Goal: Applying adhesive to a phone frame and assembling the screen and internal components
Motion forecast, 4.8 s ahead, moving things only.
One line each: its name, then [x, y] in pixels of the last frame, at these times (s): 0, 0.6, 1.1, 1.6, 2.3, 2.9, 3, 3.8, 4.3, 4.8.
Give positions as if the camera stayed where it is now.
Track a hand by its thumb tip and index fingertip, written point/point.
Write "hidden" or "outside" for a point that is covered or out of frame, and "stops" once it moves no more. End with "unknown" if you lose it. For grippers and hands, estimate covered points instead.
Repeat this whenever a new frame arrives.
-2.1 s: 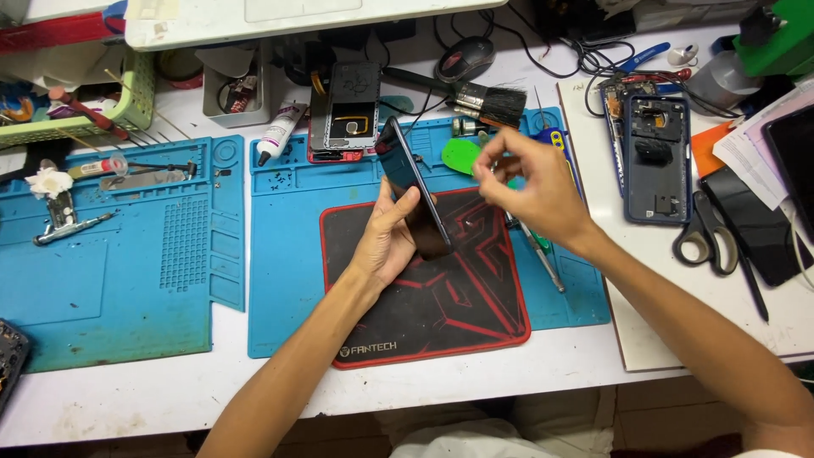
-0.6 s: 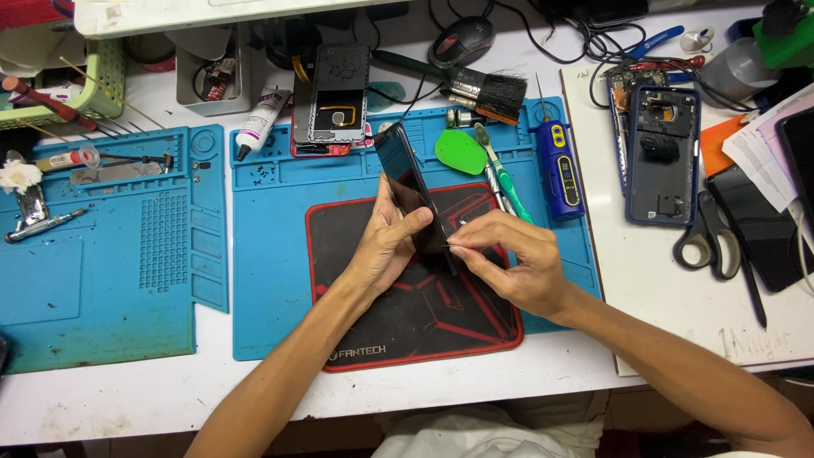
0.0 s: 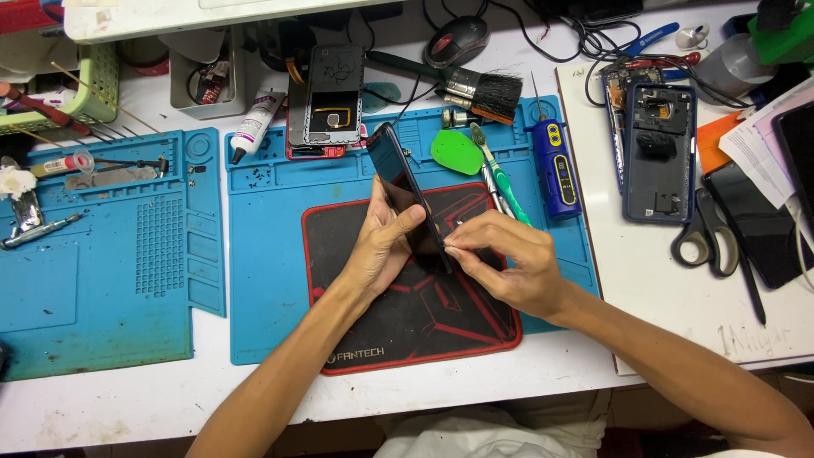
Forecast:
black smartphone: [408, 196] [409, 195] [418, 190] [409, 192] [412, 195] [405, 206] stops
bunch of toothbrush and metal hand tools: [499, 186] [499, 186] [499, 186] [499, 186] [499, 186] [499, 186] [499, 186] [502, 176] [531, 182] [529, 235]
left hand: [425, 205]/[405, 167] [425, 207]/[405, 178] [427, 196]/[400, 164] [418, 201]/[387, 172] [420, 195]/[396, 167] [390, 186]/[398, 171] [380, 188]/[401, 159] [374, 185]/[415, 177] stops
right hand: [447, 244]/[446, 244] [526, 135]/[531, 136] [486, 168]/[478, 158] [467, 235]/[453, 215] [465, 242]/[453, 228] [522, 174]/[516, 171] [533, 165]/[529, 164] [486, 189]/[499, 152] [510, 195]/[514, 168] [515, 248]/[530, 237]

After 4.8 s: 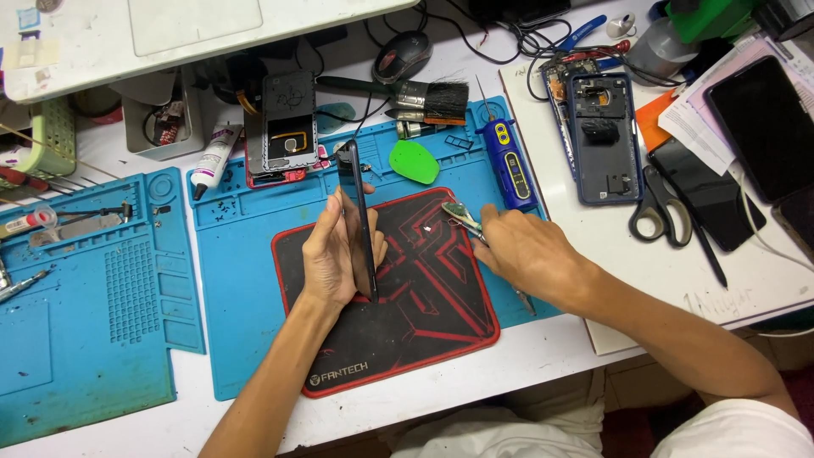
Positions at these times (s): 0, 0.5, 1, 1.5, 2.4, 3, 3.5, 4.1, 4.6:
black smartphone: [357, 220] [352, 219] [353, 223] [330, 216] [350, 215] [356, 215] [414, 238] [394, 233] [376, 243]
green plastic pry card: [413, 162] [413, 162] [413, 162] [437, 77] [459, 65] [459, 65] [459, 65] [473, 37] [425, 206]
bunch of toothbrush and metal hand tools: [476, 229] [517, 112] [506, 41] [498, 79] stops
left hand: [331, 198]/[371, 189] [331, 197]/[371, 192] [332, 198]/[372, 193] [318, 204]/[360, 191] [380, 210]/[339, 207] [348, 190]/[349, 198] [409, 217]/[405, 228] [388, 210]/[390, 181] [363, 198]/[359, 206]
right hand: [479, 244]/[493, 231] [536, 122]/[533, 138] [483, 79]/[505, 48] [463, 86]/[451, 84] [396, 270]/[376, 240] [402, 264]/[380, 238] [457, 120]/[457, 107] [468, 52]/[481, 37] [407, 218]/[414, 203]

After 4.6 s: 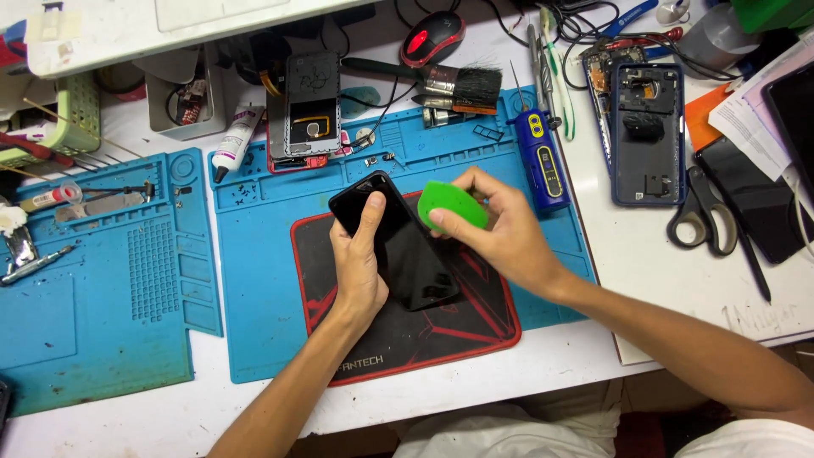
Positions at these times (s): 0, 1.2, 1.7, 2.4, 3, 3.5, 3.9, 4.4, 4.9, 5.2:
black smartphone: [397, 242] [418, 252] [410, 257] [401, 256] [403, 243] [394, 224] [391, 230] stops
green plastic pry card: [452, 207] [455, 188] [459, 182] [463, 186] [493, 174] [479, 195] [461, 188] [453, 178] [448, 181] [459, 173]
left hand: [386, 194]/[381, 202] [404, 204]/[415, 211] [444, 226]/[443, 221] [431, 231]/[391, 198] [443, 244]/[366, 212] [430, 233]/[395, 160] [447, 243]/[402, 188] [449, 255]/[415, 196] [449, 265]/[424, 203] [450, 263]/[423, 193]
right hand: [432, 218]/[439, 202] [429, 187]/[432, 196] [435, 184]/[437, 187] [438, 194]/[440, 198] [470, 178]/[460, 178] [449, 198]/[447, 200] [444, 189]/[444, 194] [438, 179]/[436, 182] [435, 189]/[437, 201] [442, 181]/[435, 185]

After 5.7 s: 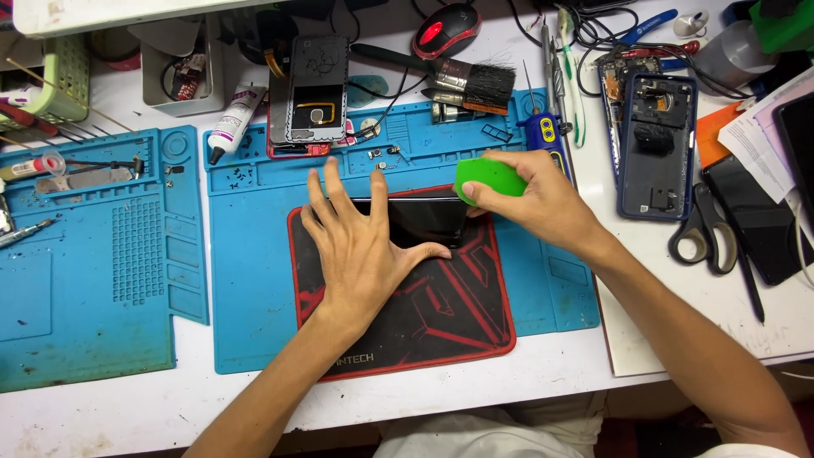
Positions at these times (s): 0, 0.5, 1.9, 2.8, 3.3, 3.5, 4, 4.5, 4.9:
black smartphone: [396, 223] [400, 219] [419, 260] [369, 262] [410, 180] [406, 183] [407, 184] [409, 186] [415, 200]
green plastic pry card: [490, 182] [500, 192] [460, 208] [472, 204] stops
left hand: [453, 253]/[375, 170] [455, 248]/[368, 180] [380, 190]/[391, 205] [288, 196]/[328, 214] [423, 216]/[367, 128] [422, 219]/[372, 134] [421, 219]/[373, 142] [422, 219]/[373, 141] [431, 227]/[383, 136]
right hand: [463, 189]/[464, 196] [468, 198]/[470, 207] [453, 218]/[453, 182] [417, 333]/[385, 249] [429, 266]/[423, 170] [427, 268]/[418, 181] [432, 263]/[418, 179] [437, 263]/[422, 182] [444, 272]/[424, 183]

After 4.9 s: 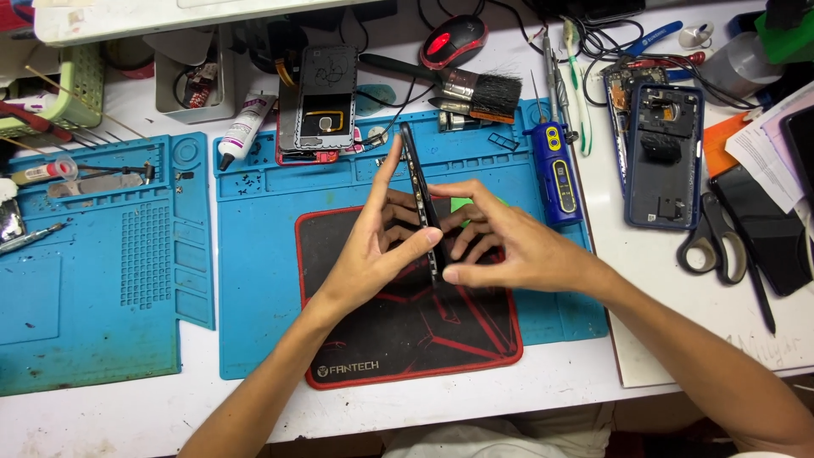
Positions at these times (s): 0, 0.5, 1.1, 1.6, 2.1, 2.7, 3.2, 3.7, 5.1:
black smartphone: [422, 206] [415, 231] [432, 245] [432, 259] [426, 267] [423, 270] [423, 262] [411, 259] [414, 234]
green plastic pry card: [478, 210] [491, 198] [504, 191] [499, 199] [494, 203] [486, 199] [495, 189] [504, 226] [504, 226]
left hand: [437, 233]/[391, 143] [450, 267]/[394, 184] [465, 252]/[413, 197] [381, 197]/[457, 203] [375, 189]/[470, 213] [384, 192]/[467, 232] [374, 184]/[465, 227] [355, 198]/[416, 199] [363, 200]/[430, 190]
right hand: [451, 279]/[430, 190] [470, 210]/[476, 192] [481, 177]/[469, 166] [476, 185]/[464, 175] [468, 196]/[456, 185] [454, 190]/[446, 187] [468, 180]/[459, 160] [419, 275]/[401, 243] [414, 308]/[436, 205]

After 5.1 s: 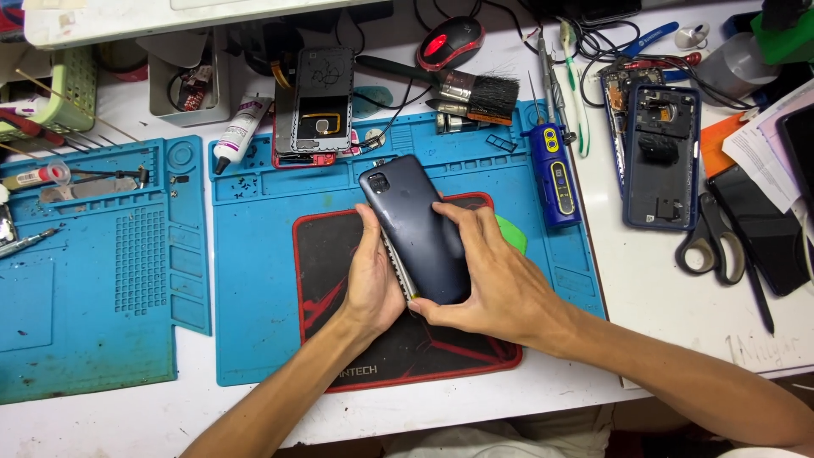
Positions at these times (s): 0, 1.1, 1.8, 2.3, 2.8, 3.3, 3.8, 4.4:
black smartphone: [413, 237] [451, 252] [460, 268] [462, 269] [458, 257] [485, 305] [448, 275] [445, 269]
dark phone back cover: [417, 229] [401, 257] [411, 266] [415, 266] [396, 254] [440, 268] [613, 149] [610, 157]
left hand: [362, 202]/[429, 192] [415, 224]/[442, 228] [420, 222]/[455, 238] [420, 229]/[455, 240] [380, 211]/[419, 217] [406, 222]/[469, 233] [442, 244]/[451, 212] [441, 246]/[444, 209]
right hand: [414, 311]/[435, 207] [468, 219]/[436, 209] [455, 229]/[441, 228] [445, 230]/[442, 223] [462, 209]/[465, 181] [462, 203]/[461, 202] [649, 67]/[632, 70] [610, 88]/[618, 56]

